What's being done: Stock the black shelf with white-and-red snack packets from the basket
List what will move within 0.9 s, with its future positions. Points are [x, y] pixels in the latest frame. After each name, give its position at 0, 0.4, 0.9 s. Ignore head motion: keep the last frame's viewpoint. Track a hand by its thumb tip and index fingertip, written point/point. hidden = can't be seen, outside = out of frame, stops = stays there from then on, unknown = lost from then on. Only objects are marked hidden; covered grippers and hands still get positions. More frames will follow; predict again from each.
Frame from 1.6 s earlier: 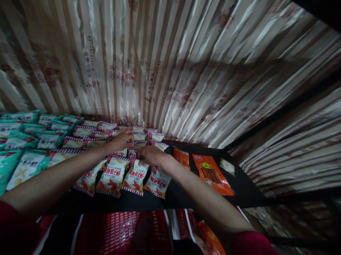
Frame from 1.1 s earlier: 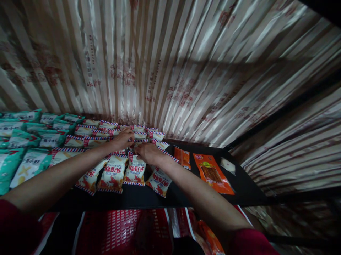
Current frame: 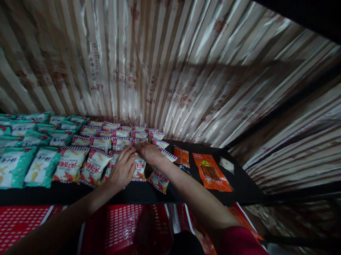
left hand: [134, 162]/[139, 158] [132, 182]/[140, 172] [131, 183]/[140, 173]

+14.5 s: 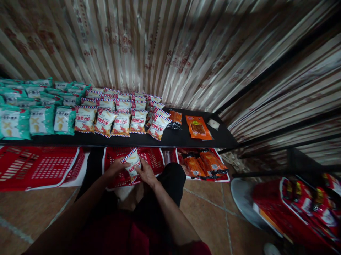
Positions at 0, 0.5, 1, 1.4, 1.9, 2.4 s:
white-and-red snack packet: [132, 164] [135, 163] [137, 158] [136, 147] [142, 134] [143, 127]

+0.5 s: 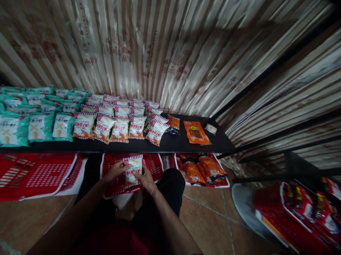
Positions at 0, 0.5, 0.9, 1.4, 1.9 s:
white-and-red snack packet: [133, 169] [135, 164] [135, 153] [140, 140] [141, 133]
right hand: [133, 172]/[136, 167] [134, 167]/[140, 163] [137, 159]/[139, 154] [141, 148]/[144, 144] [142, 140]/[147, 138]

